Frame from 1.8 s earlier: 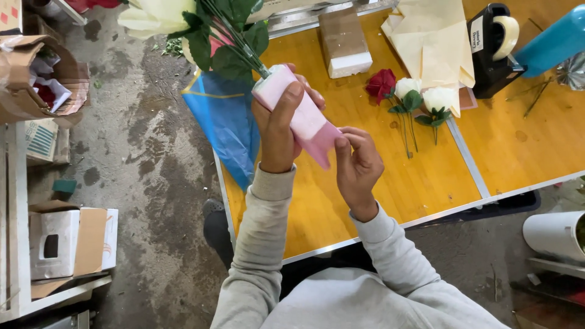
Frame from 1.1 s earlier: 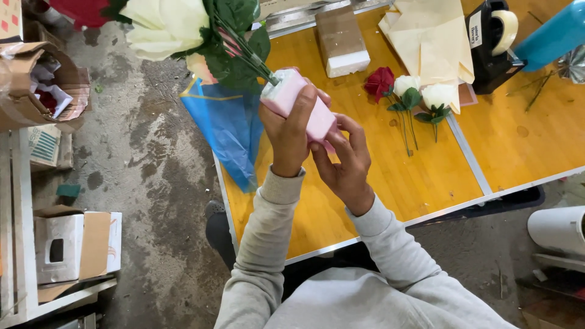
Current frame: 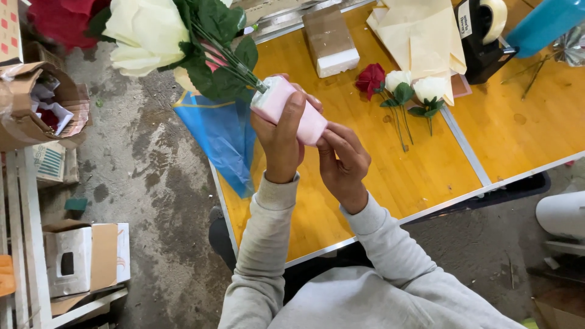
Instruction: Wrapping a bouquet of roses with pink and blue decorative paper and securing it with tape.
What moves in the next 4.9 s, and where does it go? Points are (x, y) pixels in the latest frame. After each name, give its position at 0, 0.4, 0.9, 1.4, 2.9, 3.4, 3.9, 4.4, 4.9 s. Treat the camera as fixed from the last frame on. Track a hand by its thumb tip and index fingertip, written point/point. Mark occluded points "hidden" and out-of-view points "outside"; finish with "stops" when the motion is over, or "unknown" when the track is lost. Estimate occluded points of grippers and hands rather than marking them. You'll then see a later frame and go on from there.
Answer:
rose bouquet with pink-wrapped base: (227, 57) (241, 48) (247, 45) (233, 45) (225, 47) (237, 45) (290, 90) (297, 109) (298, 106)
left hand: (297, 93)/(286, 74) (320, 110)/(304, 71) (337, 110)/(329, 91) (336, 114)/(330, 90) (327, 108)/(319, 87) (341, 106)/(327, 84) (347, 151)/(329, 138) (333, 165)/(330, 142) (353, 168)/(360, 162)
right hand: (320, 137)/(320, 132) (329, 134)/(329, 129) (344, 129)/(345, 121) (345, 131)/(350, 126) (339, 124)/(343, 120) (344, 124)/(347, 121) (350, 172)/(352, 171) (351, 170)/(352, 168) (356, 167)/(354, 166)

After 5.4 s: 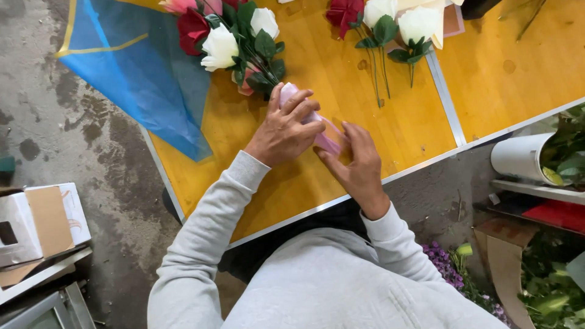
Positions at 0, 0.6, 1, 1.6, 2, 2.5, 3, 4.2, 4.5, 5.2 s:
rose bouquet with pink-wrapped base: (249, 49) (252, 52) (251, 49) (253, 51) (257, 50) (257, 50) (256, 52) (262, 54) stops
left hand: (317, 129)/(320, 129) (314, 134)/(328, 119) (317, 134)/(328, 121) (311, 130)/(328, 127) (319, 127)/(334, 123) (321, 134)/(328, 127) (319, 127)/(330, 128) (309, 144)/(332, 125) (314, 138)/(336, 129) (321, 137)/(330, 135)
right hand: (319, 151)/(341, 124) (323, 143)/(329, 146) (319, 149)/(336, 127) (330, 132)/(326, 130) (331, 139)/(327, 136) (319, 146)/(329, 137) (329, 157)/(357, 124) (326, 146)/(330, 148) (326, 147)/(332, 150) (324, 145)/(332, 145)

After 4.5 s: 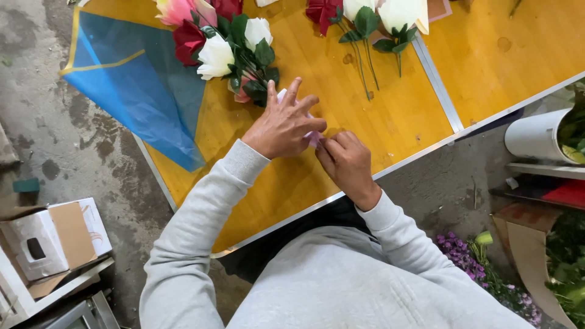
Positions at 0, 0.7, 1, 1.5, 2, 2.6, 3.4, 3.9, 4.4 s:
left hand: (306, 136)/(327, 126) (313, 135)/(321, 132) (311, 133)/(321, 133) (314, 138)/(322, 131) (313, 133)/(321, 131) (313, 135)/(317, 132) (321, 137)/(321, 133) (322, 136)/(319, 132) (317, 135)/(316, 133)
right hand: (315, 144)/(322, 147) (315, 143)/(323, 142) (318, 144)/(322, 150) (320, 145)/(327, 150) (313, 148)/(327, 146) (434, 52)/(434, 52) outside outside outside

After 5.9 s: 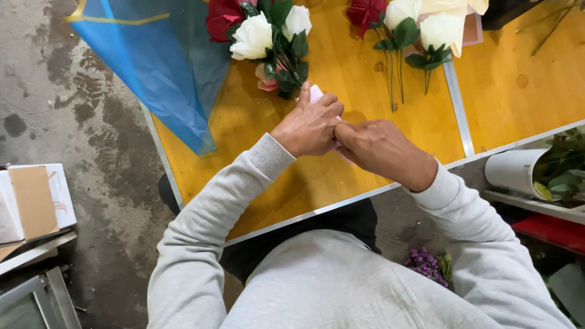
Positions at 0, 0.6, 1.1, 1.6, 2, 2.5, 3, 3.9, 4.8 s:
left hand: (336, 141)/(335, 130) (337, 149)/(339, 134) (339, 137)/(338, 134) (340, 135)/(342, 138) stops
right hand: (338, 146)/(345, 145) (340, 146)/(349, 142) (344, 144)/(352, 144) (356, 141)/(351, 142) (354, 144)/(347, 138) (364, 139)/(356, 111) (347, 161)/(350, 135) (337, 162)/(348, 145) (357, 138)/(353, 144)

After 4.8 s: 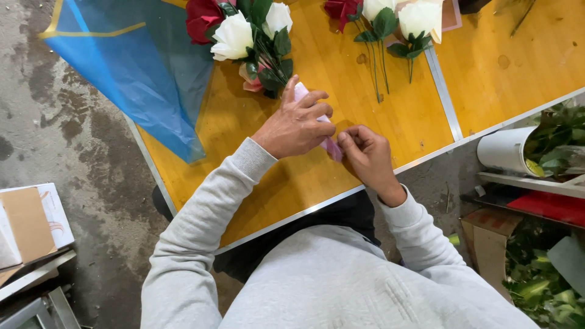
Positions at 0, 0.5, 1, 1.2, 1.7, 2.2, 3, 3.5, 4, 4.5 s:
rose bouquet with pink-wrapped base: (261, 44) (260, 43) (260, 42) (262, 42) (263, 38) (258, 36) (285, 31) (200, 29) (170, 29) (161, 37)
blue wrapping paper with gold trim: (139, 64) (139, 64) (139, 64) (139, 64) (139, 64) (139, 64) (139, 64) (128, 82) (164, 93) (204, 75)
left hand: (329, 132)/(328, 134) (328, 132)/(330, 132) (326, 132)/(329, 130) (327, 133)/(331, 132) (325, 136)/(343, 110) (268, 102)/(276, 106) (308, 66)/(312, 76) (255, 73)/(243, 52) (219, 60)/(214, 49) (220, 83)/(228, 62)
right hand: (344, 133)/(341, 139) (333, 137)/(331, 143) (327, 143)/(339, 138) (328, 143)/(333, 146) (328, 139)/(331, 141) (301, 122)/(309, 91) (330, 108)/(309, 102) (282, 97)/(268, 92) (248, 92)/(247, 80) (257, 114)/(246, 44)

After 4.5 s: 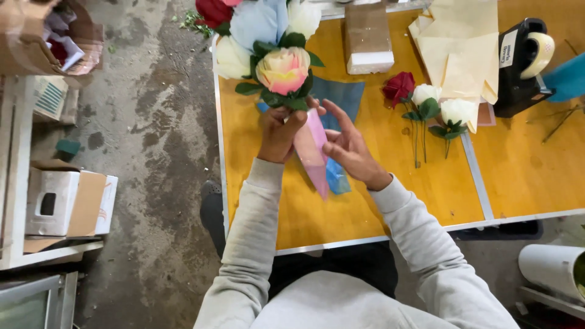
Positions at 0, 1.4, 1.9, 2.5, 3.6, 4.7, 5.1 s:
rose bouquet with pink-wrapped base: (283, 82) (335, 78) (347, 81) (346, 83) (340, 78) (342, 76) (355, 87)
left hand: (310, 115)/(316, 106) (312, 114)/(332, 114) (344, 149)/(346, 123) (339, 142)/(333, 104) (344, 124)/(316, 99) (341, 131)/(329, 101) (349, 146)/(339, 115)
right hand: (322, 146)/(327, 100) (338, 120)/(342, 107) (366, 106)/(354, 105) (339, 104)/(340, 109) (335, 107)/(339, 96) (343, 108)/(365, 84) (380, 92)/(380, 93)

